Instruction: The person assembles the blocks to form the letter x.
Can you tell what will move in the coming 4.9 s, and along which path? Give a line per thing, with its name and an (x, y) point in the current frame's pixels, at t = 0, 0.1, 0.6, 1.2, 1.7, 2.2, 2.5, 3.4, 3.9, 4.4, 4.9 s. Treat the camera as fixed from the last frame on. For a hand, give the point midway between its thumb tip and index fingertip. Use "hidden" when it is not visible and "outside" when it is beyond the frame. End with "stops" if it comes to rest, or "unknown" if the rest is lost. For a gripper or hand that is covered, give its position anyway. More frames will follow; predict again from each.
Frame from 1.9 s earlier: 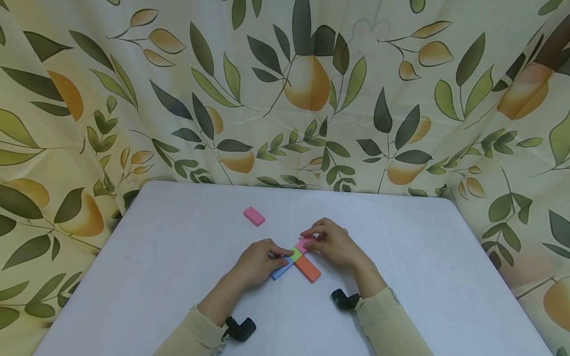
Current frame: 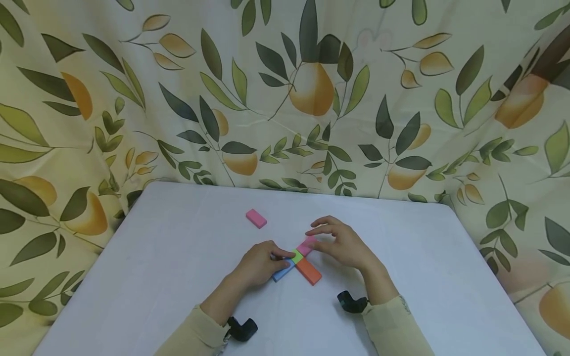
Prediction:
right hand: (319, 239) (319, 239) (318, 247) (316, 257) (312, 261) stops

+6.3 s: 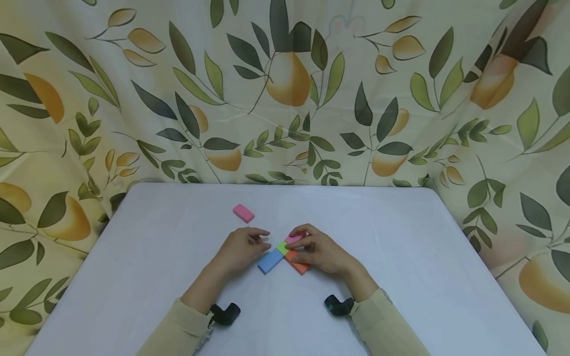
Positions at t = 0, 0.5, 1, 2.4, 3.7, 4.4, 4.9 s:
left hand: (281, 241) (274, 233) (264, 226) (248, 209) (256, 213) stops

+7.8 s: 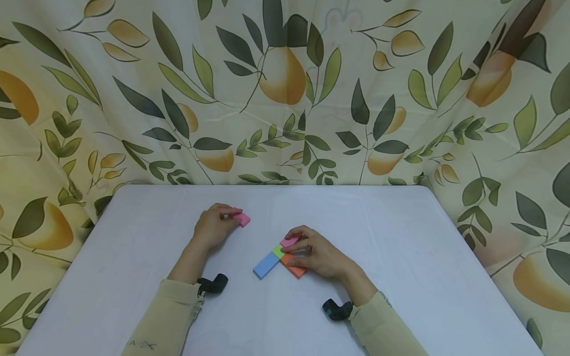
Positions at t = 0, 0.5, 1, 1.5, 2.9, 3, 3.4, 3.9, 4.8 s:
pink rectangular block: (240, 217) (241, 218) (243, 219) (244, 221) (246, 223) (246, 223) (248, 224) (249, 226) (253, 229)
left hand: (251, 216) (251, 217) (253, 218) (255, 220) (258, 222) (258, 222) (259, 223) (261, 225) (266, 227)

